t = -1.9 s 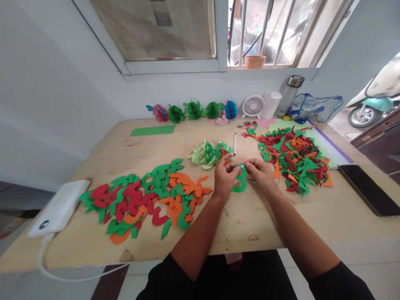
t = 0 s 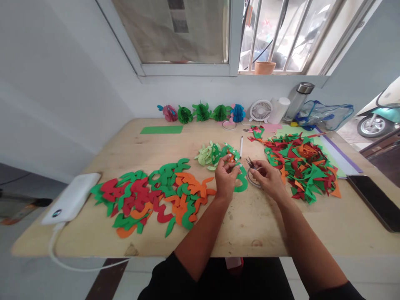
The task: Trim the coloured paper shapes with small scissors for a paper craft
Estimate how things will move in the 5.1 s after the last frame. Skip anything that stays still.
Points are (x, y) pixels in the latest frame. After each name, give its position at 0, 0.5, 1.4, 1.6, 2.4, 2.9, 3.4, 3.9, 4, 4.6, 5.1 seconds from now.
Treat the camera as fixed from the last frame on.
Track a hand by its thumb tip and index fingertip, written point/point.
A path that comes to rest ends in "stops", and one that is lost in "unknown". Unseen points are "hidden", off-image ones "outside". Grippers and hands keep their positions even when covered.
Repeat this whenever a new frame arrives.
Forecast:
green paper cutout: (241, 181) (242, 181) (242, 181) (242, 180) (244, 181) (245, 183) (249, 187) (252, 193) stops
left hand: (240, 166)/(232, 157) (240, 166)/(231, 156) (240, 166)/(232, 157) (240, 166)/(232, 157) (243, 167)/(235, 156) (246, 171)/(241, 158) (252, 174)/(247, 159) (257, 183)/(258, 164) stops
right hand: (251, 170)/(250, 166) (247, 174)/(245, 168) (248, 173)/(244, 169) (249, 172)/(245, 170) (253, 172)/(253, 170) (251, 171)/(250, 175) (254, 167)/(254, 171) (257, 165)/(256, 167) stops

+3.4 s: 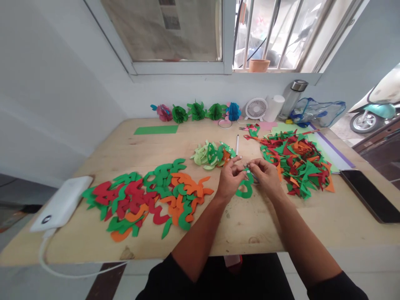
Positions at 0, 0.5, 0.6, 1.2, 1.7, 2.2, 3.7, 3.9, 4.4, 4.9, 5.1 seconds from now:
green paper cutout: (245, 185) (248, 191) (248, 192) (248, 192) (248, 192) (246, 189) (239, 178) (241, 176) (246, 165) (241, 162) (239, 161)
left hand: (248, 172)/(243, 157) (253, 180)/(253, 162) (253, 181)/(253, 161) (252, 181)/(252, 162) (252, 180)/(252, 164) (251, 178)/(252, 167) (236, 166)/(231, 153) (238, 166)/(232, 153) (252, 173)/(249, 173) (249, 171)/(246, 173) (248, 170)/(244, 170)
right hand: (250, 165)/(250, 169) (253, 163)/(252, 165) (253, 163)/(253, 165) (253, 165)/(253, 164) (254, 166)/(253, 166) (252, 167)/(252, 169) (243, 175)/(243, 178) (246, 172)/(246, 174) (252, 164)/(253, 167) (250, 166)/(251, 167) (247, 168)/(250, 169)

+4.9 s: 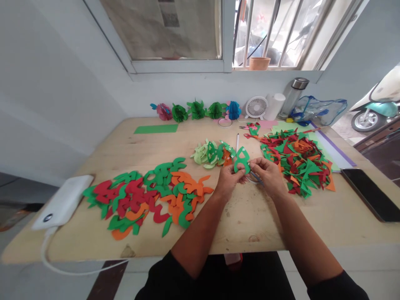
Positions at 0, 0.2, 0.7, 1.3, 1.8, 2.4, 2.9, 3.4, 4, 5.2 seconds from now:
green paper cutout: (241, 161) (239, 159) (245, 159) (246, 163) (246, 163) (246, 163) (245, 163) (248, 165) (248, 170) (212, 153)
left hand: (249, 170)/(246, 171) (248, 169)/(244, 169) (246, 171)/(244, 170) (243, 173)/(245, 170) (243, 174)/(246, 171) (244, 174)/(245, 171) (245, 173)/(245, 170) (237, 157)/(246, 166) (251, 171)/(246, 174) (220, 152)/(217, 150)
right hand: (250, 165)/(251, 165) (247, 167)/(250, 168) (248, 168)/(250, 169) (248, 169)/(249, 170) (249, 169)/(249, 171) (249, 169)/(249, 170) (253, 161)/(252, 161) (255, 161)/(255, 165) (257, 159)/(254, 166) (257, 165)/(255, 166)

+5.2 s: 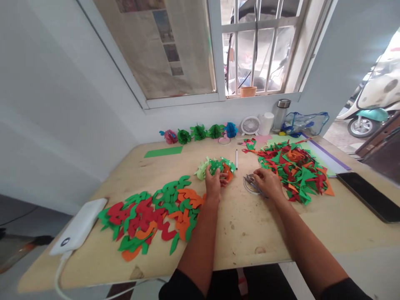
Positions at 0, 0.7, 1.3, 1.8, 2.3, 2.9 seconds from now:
small dark scissors: (251, 180) (249, 179) (261, 173) (270, 168) (265, 167) (263, 167)
thin white tape roll: (253, 185) (253, 185) (253, 185) (254, 181) (249, 176) (250, 177)
left hand: (220, 167)/(218, 165) (238, 180)/(239, 177) (248, 193)/(253, 191) (254, 192)/(256, 192) (251, 180)/(248, 180) (252, 180)/(249, 180)
right hand: (255, 175)/(254, 176) (252, 183)/(252, 184) (259, 169)/(261, 175) (270, 161)/(269, 164) (256, 170)/(256, 171) (255, 171)/(256, 172)

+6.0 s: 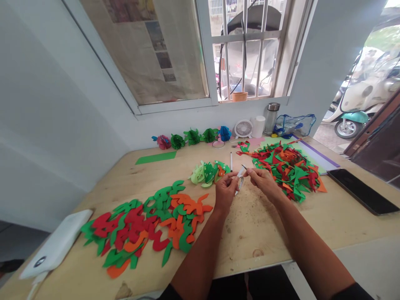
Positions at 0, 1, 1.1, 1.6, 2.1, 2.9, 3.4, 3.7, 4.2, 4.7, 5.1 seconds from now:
right hand: (247, 170)/(244, 178) (244, 172)/(243, 178) (244, 173)/(243, 178) (245, 173)/(244, 178) (243, 173)/(243, 178) stops

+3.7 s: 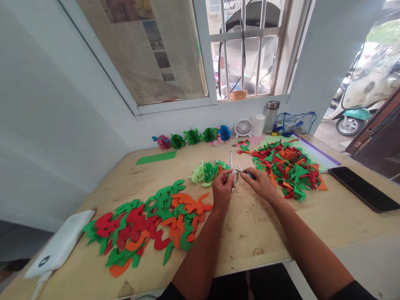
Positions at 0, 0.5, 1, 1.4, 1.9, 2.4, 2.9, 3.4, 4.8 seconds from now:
small dark scissors: (245, 172) (243, 172) (242, 173) (243, 171) (251, 167) (255, 168) (253, 169) (249, 172) hidden
thin white tape roll: (235, 179) (235, 179) (235, 180) (236, 180) (238, 179) (240, 179) (240, 180) (241, 181) (247, 190)
left hand: (234, 173)/(234, 171) (235, 174)/(235, 171) (236, 174)/(235, 172) (236, 175)/(236, 172) (242, 179)/(243, 174) (244, 179)/(244, 175) (244, 179)/(244, 175) (244, 181)/(246, 177) (241, 183)/(245, 178)
right hand: (241, 175)/(243, 179) (241, 176)/(242, 180) (241, 175)/(243, 181) (242, 174)/(244, 179) (247, 169)/(250, 170) (249, 170)/(248, 169) (248, 173)/(248, 175) (250, 176)/(248, 173) unknown

